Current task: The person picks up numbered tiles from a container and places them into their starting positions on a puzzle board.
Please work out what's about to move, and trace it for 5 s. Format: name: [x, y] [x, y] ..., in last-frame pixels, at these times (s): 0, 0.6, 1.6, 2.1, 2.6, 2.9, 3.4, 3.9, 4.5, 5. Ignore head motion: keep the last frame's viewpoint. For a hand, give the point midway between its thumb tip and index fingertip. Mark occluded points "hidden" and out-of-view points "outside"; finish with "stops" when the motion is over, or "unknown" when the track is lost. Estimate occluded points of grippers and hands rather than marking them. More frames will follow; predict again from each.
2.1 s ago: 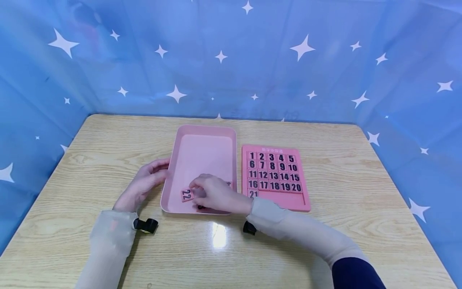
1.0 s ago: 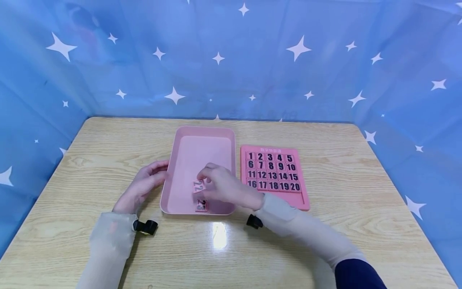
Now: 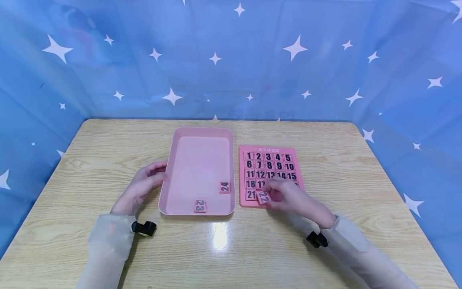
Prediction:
pink number 23 tile: [200, 206] [200, 206] [200, 206] [200, 206] [200, 206] [200, 206] [200, 206] [199, 206] [235, 186] [272, 195]
right hand: [270, 199] [269, 201] [274, 204] [276, 201] [272, 202] [271, 192] [220, 194] [206, 208] [242, 189] [278, 196]

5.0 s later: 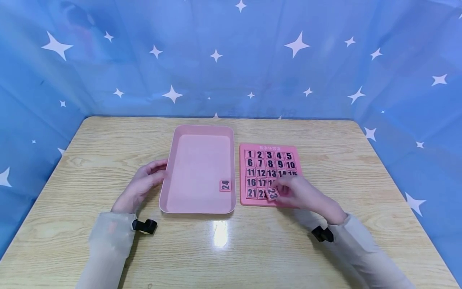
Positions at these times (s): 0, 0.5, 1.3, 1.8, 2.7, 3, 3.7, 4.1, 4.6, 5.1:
pink number 24 tile: [225, 185] [225, 185] [225, 185] [225, 185] [225, 185] [225, 185] [225, 185] [225, 186] [223, 185] [237, 181]
right hand: [278, 195] [280, 199] [277, 202] [282, 199] [284, 198] [281, 191] [224, 182] [224, 187] [220, 186] [234, 181]

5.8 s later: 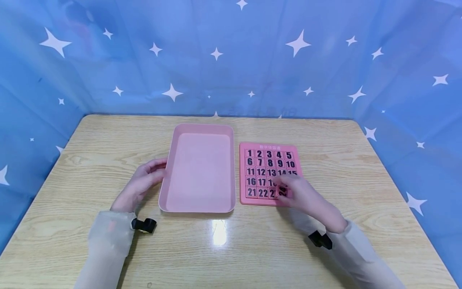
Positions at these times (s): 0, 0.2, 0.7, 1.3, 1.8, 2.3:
right hand: [280, 190] [283, 194] [286, 195] [290, 198] [295, 202] [296, 204]

